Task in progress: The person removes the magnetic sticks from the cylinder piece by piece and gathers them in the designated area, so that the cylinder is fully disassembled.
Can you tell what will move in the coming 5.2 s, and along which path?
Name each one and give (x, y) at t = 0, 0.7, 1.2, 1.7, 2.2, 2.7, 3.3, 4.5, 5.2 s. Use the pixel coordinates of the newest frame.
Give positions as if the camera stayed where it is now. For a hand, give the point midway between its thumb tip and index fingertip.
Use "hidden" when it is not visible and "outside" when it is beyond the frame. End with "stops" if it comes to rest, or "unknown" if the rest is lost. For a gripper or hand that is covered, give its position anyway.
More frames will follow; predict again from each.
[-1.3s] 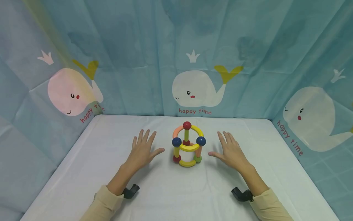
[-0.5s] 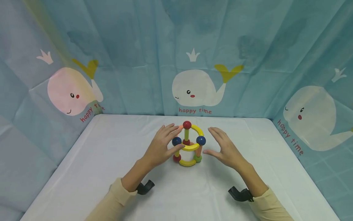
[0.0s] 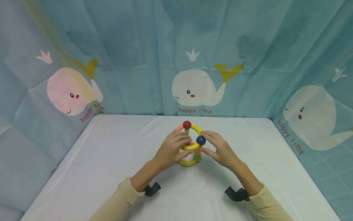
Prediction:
yellow curved magnetic stick: (190, 147) (191, 148) (191, 151) (186, 152) (181, 153) (181, 153) (181, 153) (202, 156) (202, 155)
blue magnetic ball: (177, 141) (177, 141) (177, 141) (177, 141) (177, 141) (177, 141) (177, 142) (197, 147) (197, 146)
yellow straight magnetic stick: (176, 152) (176, 152) (176, 152) (176, 152) (176, 152) (176, 152) (177, 150) (195, 156) (194, 156)
orange curved magnetic stick: (178, 129) (178, 129) (178, 129) (178, 129) (178, 129) (178, 129) (177, 129) (183, 144) (185, 144)
left hand: (189, 148) (189, 149) (189, 152) (188, 153) (179, 145) (168, 145) (175, 151) (193, 155) (184, 153)
right hand: (198, 143) (197, 142) (196, 142) (196, 142) (200, 142) (199, 146) (195, 152) (195, 138) (200, 139)

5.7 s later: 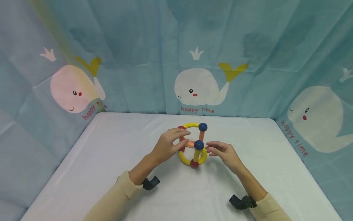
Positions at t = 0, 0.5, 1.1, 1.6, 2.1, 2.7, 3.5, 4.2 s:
yellow curved magnetic stick: (204, 154) (203, 155) (218, 140) (229, 126) (228, 128) (230, 130) stops
left hand: (186, 139) (198, 148) (199, 148) (198, 148) (199, 148) (198, 147) (196, 147) (171, 139)
right hand: (205, 147) (200, 155) (215, 140) (228, 127) (227, 129) (224, 131) (198, 146) (196, 148)

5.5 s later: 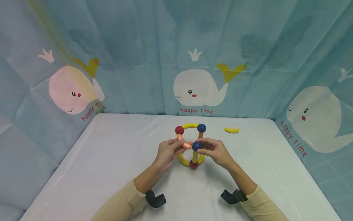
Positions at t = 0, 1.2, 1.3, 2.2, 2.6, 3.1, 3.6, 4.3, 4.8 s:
blue magnetic ball: (197, 146) (197, 146) (197, 146) (197, 146) (197, 147) (197, 147) (199, 145) (217, 123) (207, 123)
orange curved magnetic stick: (184, 144) (177, 139) stops
left hand: (180, 141) (176, 142) (176, 142) (185, 162) (195, 158) stops
right hand: (193, 148) (194, 148) (193, 148) (194, 148) (193, 149) (193, 148) (196, 145) (214, 123) (203, 123)

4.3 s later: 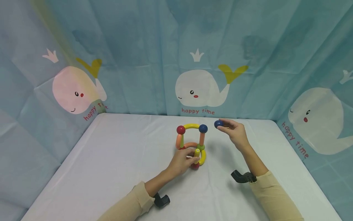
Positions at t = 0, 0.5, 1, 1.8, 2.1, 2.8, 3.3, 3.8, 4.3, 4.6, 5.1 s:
blue magnetic ball: (219, 124) (208, 123) (200, 123) (197, 124) stops
left hand: (197, 157) (197, 157) (197, 157) (197, 157) (197, 157) (197, 157) (197, 156) (196, 159) (194, 166) stops
right hand: (215, 124) (205, 123) (197, 124) (196, 123) (200, 122) (210, 133) (202, 147) (196, 152) (194, 155) stops

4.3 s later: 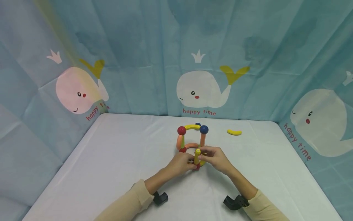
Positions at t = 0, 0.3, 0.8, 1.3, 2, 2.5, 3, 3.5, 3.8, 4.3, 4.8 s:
yellow straight magnetic stick: (197, 157) (197, 157) (198, 156) (198, 155) (200, 157) (213, 151) (228, 140) (234, 139) stops
right hand: (194, 155) (194, 156) (194, 155) (194, 154) (195, 155) (207, 150) (223, 142) (230, 141) stops

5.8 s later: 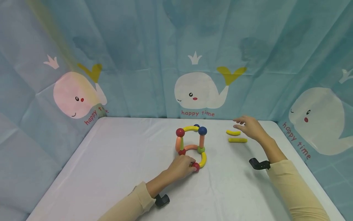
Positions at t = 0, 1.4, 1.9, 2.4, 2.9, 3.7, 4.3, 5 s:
orange curved magnetic stick: (178, 144) (178, 143) (174, 141) (162, 142) (141, 146) (132, 153) (128, 153) (128, 154)
left hand: (193, 169) (176, 145) (172, 143) (158, 142) (136, 147) (126, 152) (122, 152) (123, 145)
right hand: (231, 125) (176, 134) (176, 135) (177, 135) (177, 135) (177, 135) (177, 135) (179, 133)

